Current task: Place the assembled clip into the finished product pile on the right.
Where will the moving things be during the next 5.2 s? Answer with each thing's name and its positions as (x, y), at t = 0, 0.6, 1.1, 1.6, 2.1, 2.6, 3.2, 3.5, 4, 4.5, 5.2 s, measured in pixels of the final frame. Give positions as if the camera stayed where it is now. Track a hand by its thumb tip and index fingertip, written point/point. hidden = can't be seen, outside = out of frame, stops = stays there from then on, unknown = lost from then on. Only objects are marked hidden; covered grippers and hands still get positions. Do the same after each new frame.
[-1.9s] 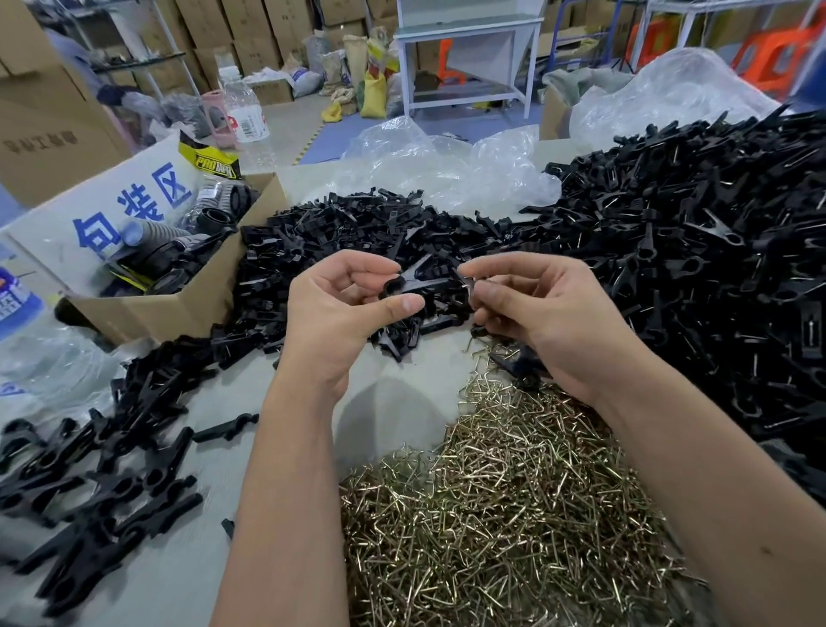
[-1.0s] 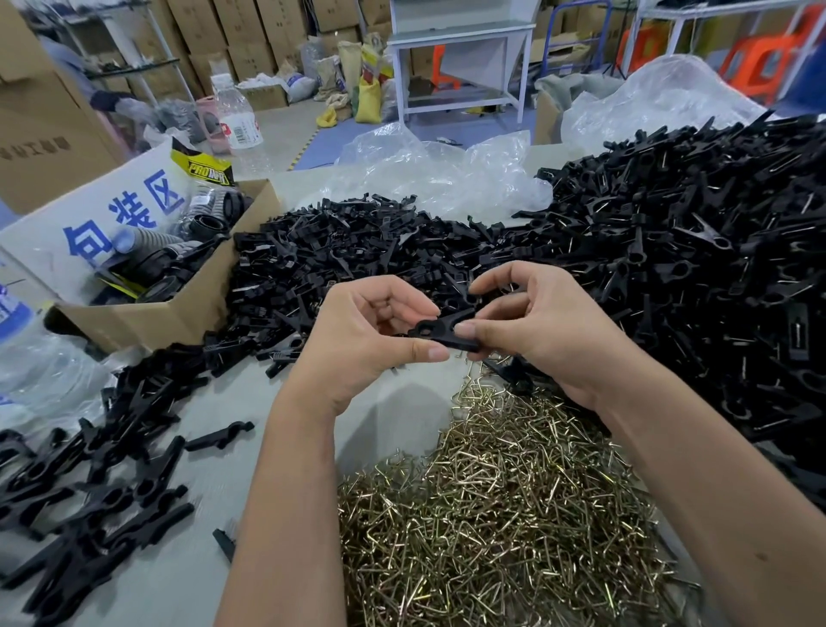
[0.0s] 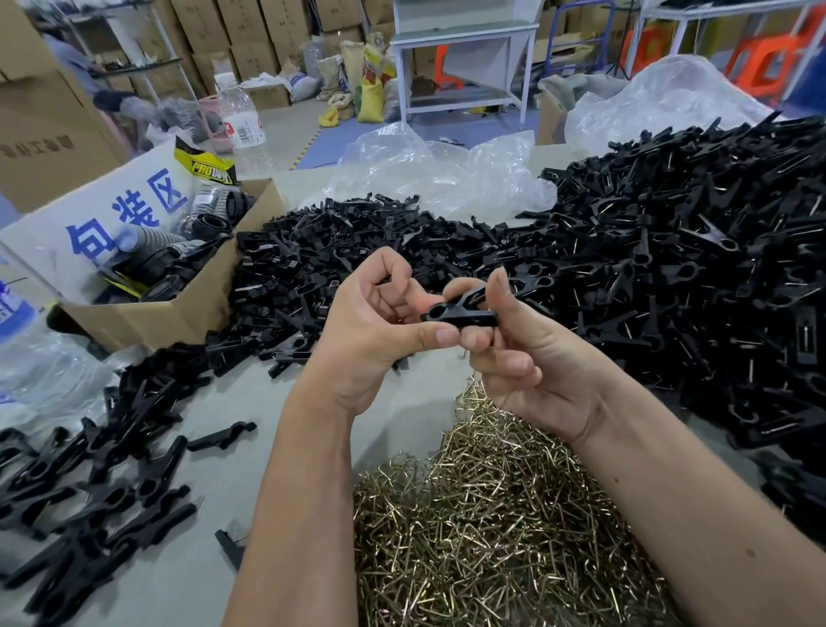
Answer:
black plastic clip half: hidden hidden hidden hidden (414, 353) (381, 313) (427, 295) (444, 307) (436, 294) (427, 295) (438, 302)
black plastic clip half: hidden hidden hidden hidden (452, 351) (481, 321) (488, 308) (496, 301) (456, 294) (444, 290) (462, 300)
left hand: (474, 330)/(408, 289) (452, 331)/(414, 300) (470, 346)/(421, 308) (410, 336)/(382, 312) (416, 372)/(410, 348) (381, 300)/(375, 288) (426, 300)/(431, 267) (446, 310)/(450, 285) (446, 305)/(431, 279) (432, 303)/(423, 281) (438, 307)/(436, 281)
right hand: (500, 285)/(449, 294) (488, 276)/(460, 282) (487, 293)/(471, 297) (514, 275)/(518, 227) (462, 359)/(431, 331) (467, 287)/(463, 289) (481, 287)/(475, 270) (494, 272)/(490, 264) (463, 295)/(481, 293) (457, 308)/(459, 297) (462, 309)/(468, 285)

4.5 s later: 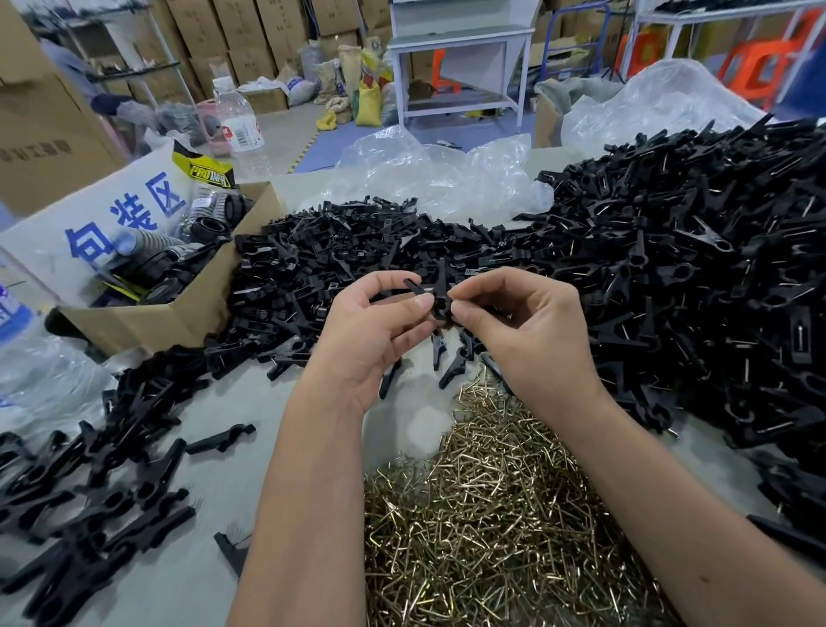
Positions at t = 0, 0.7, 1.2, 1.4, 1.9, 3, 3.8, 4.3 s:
black plastic clip half: (425, 297) (436, 304) (447, 301) (466, 300) (410, 293) (444, 319) (456, 322) (449, 318)
black plastic clip half: (441, 292) (460, 301) (462, 298) (474, 296) (417, 294) (445, 310) (456, 311) (449, 307)
brass wire spring: hidden hidden hidden hidden (462, 401) (469, 303) (474, 312) (466, 309)
left hand: (430, 304)/(421, 283) (436, 309)/(434, 283) (446, 316)/(446, 275) (467, 347)/(456, 295) (423, 326)/(407, 288) (446, 350)/(431, 314) (458, 345)/(447, 312) (451, 342)/(436, 309)
right hand: (455, 310)/(457, 299) (460, 311)/(465, 286) (455, 313)/(468, 285) (453, 317)/(479, 309) (454, 419)/(466, 400) (472, 303)/(469, 294) (479, 312)/(483, 312) (465, 295)/(467, 309)

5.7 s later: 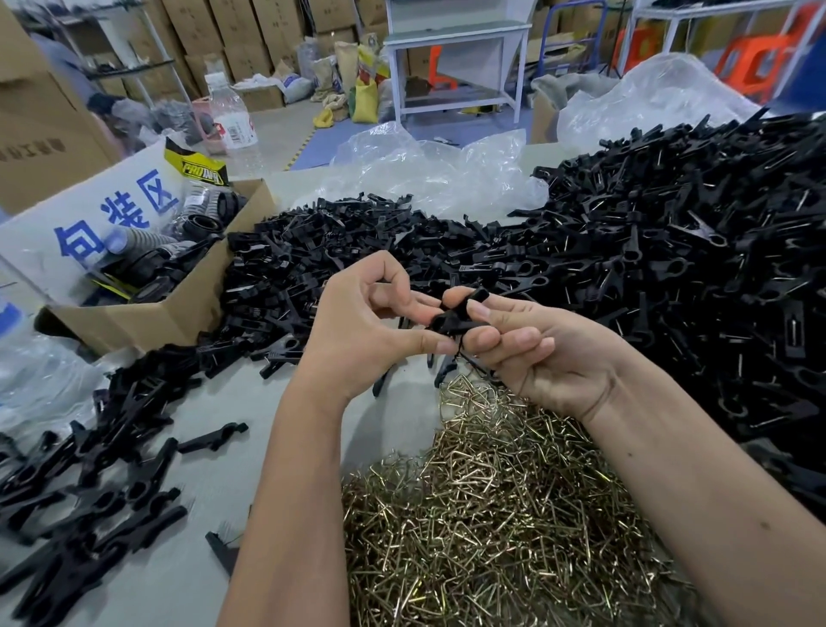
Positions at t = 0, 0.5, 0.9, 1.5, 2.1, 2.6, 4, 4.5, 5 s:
black plastic clip half: (382, 381) (384, 362) (382, 343) (376, 312) (364, 300) (400, 309) (415, 293) (424, 296) (439, 284)
black plastic clip half: hidden hidden hidden hidden (430, 314) (445, 310) (436, 292) (447, 292) (454, 284)
left hand: (452, 344)/(399, 308) (410, 366)/(389, 340) (397, 333)/(392, 327) (368, 282)/(378, 290) (369, 292)/(379, 275) (406, 304)/(407, 283) (430, 299)/(420, 277) (431, 296)/(422, 271) (449, 296)/(441, 283)
right hand: (473, 312)/(441, 299) (488, 290)/(493, 250) (420, 397)/(436, 364) (429, 333)/(433, 351) (435, 327)/(422, 339) (458, 316)/(442, 298) (445, 307)/(458, 270) (449, 307)/(455, 278) (441, 310)/(459, 297)

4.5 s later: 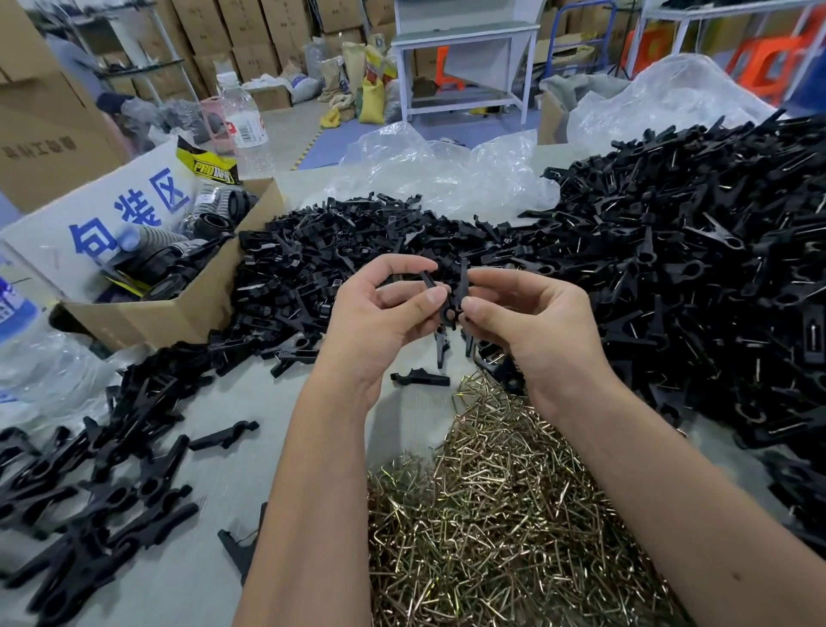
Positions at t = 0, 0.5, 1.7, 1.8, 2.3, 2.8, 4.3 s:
black plastic clip half: (438, 296) (453, 284) (413, 295) (416, 294) (449, 309) (465, 316) (466, 313)
black plastic clip half: (460, 292) (467, 284) (418, 295) (421, 294) (448, 297) (464, 304) (470, 299)
brass wire spring: hidden hidden (462, 347) (468, 342) (487, 300) (481, 302) hidden
left hand: (444, 296)/(435, 271) (463, 297)/(453, 283) (418, 307)/(420, 294) (430, 313)/(422, 293) (452, 335)/(442, 300) (465, 339)/(462, 308) (466, 337)/(412, 296)
right hand: (462, 307)/(468, 278) (454, 310)/(472, 298) (461, 336)/(451, 336) (466, 333)/(455, 338) (489, 297)/(504, 296) (480, 297)/(489, 297) (493, 298)/(449, 279)

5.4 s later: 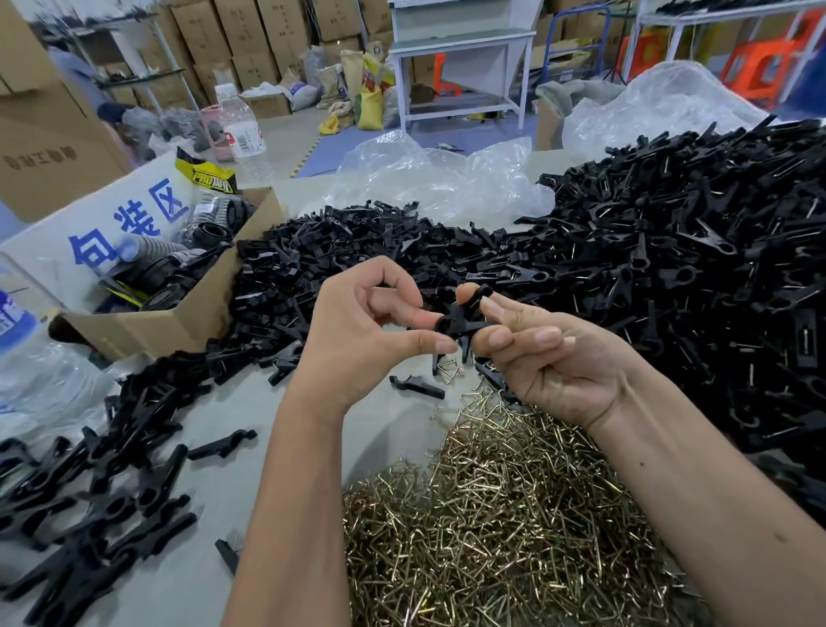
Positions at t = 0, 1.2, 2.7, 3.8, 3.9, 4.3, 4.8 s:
black plastic clip half: (417, 387) (380, 344) (442, 323) (405, 292) (405, 292) (403, 290) (410, 297)
black plastic clip half: hidden (432, 358) (450, 314) (401, 283) (402, 283) (399, 281) (408, 287)
brass wire spring: hidden hidden hidden hidden hidden (475, 370) (445, 343)
left hand: (458, 346)/(417, 305) (394, 325)/(392, 327) (448, 352)/(439, 315) (402, 300)/(390, 282) (402, 300)/(390, 282) (400, 298)/(389, 282) (411, 310)/(397, 281)
right hand: (488, 307)/(459, 290) (433, 382)/(422, 372) (448, 335)/(470, 329) (457, 362)/(477, 352) (459, 383)/(480, 358) (453, 364)/(461, 358) (444, 346)/(453, 349)

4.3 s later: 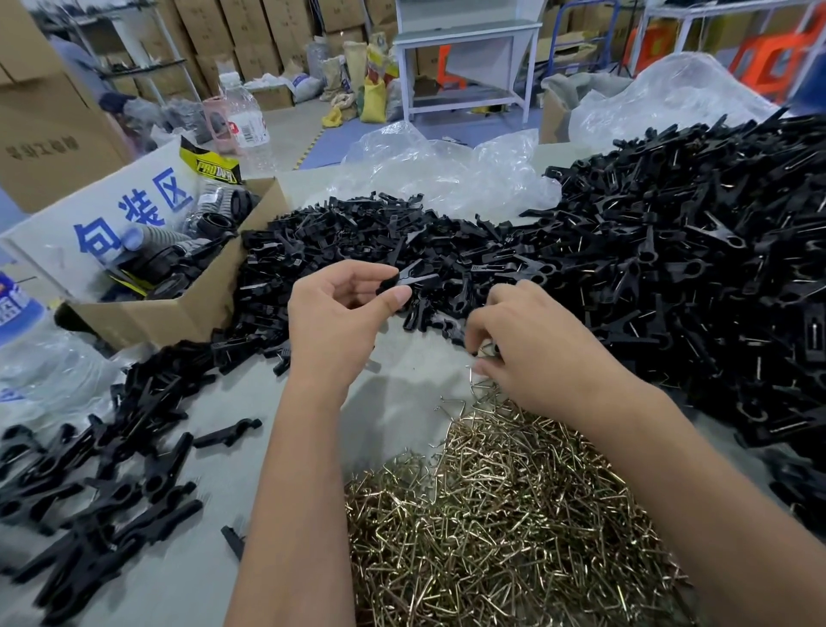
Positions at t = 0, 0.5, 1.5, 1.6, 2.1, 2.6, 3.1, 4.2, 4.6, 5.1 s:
black plastic clip half: (409, 281) (417, 288) (452, 306) (455, 300) (465, 308) (474, 310) (472, 308) hidden hidden hidden
black plastic clip half: (405, 271) (414, 277) (451, 295) (454, 287) (463, 293) (471, 299) (470, 298) hidden hidden hidden
black plastic clip half: hidden hidden hidden hidden hidden hidden hidden (417, 332) (426, 303) (450, 314)
black plastic clip half: hidden hidden hidden hidden hidden hidden hidden (466, 346) (468, 293) (468, 287)
brass wire spring: (480, 362) (451, 334) (472, 294) hidden hidden hidden hidden hidden hidden hidden
left hand: (406, 289)/(395, 273) (417, 301)/(403, 271) (453, 320)/(445, 290) (449, 315)/(444, 283) (459, 323)/(417, 282) (471, 329)/(424, 293) (469, 327)/(424, 292) (415, 343)/(410, 331) (425, 297)/(424, 289) (455, 326)/(451, 316)
right hand: (459, 356)/(467, 349) (450, 338)/(459, 340) (478, 289)/(497, 281) (482, 279)/(479, 292) (495, 273)/(442, 272) (493, 283)/(464, 282) (488, 285)/(465, 283) (463, 354)/(448, 328) (454, 307)/(459, 275) (460, 299)/(462, 283)

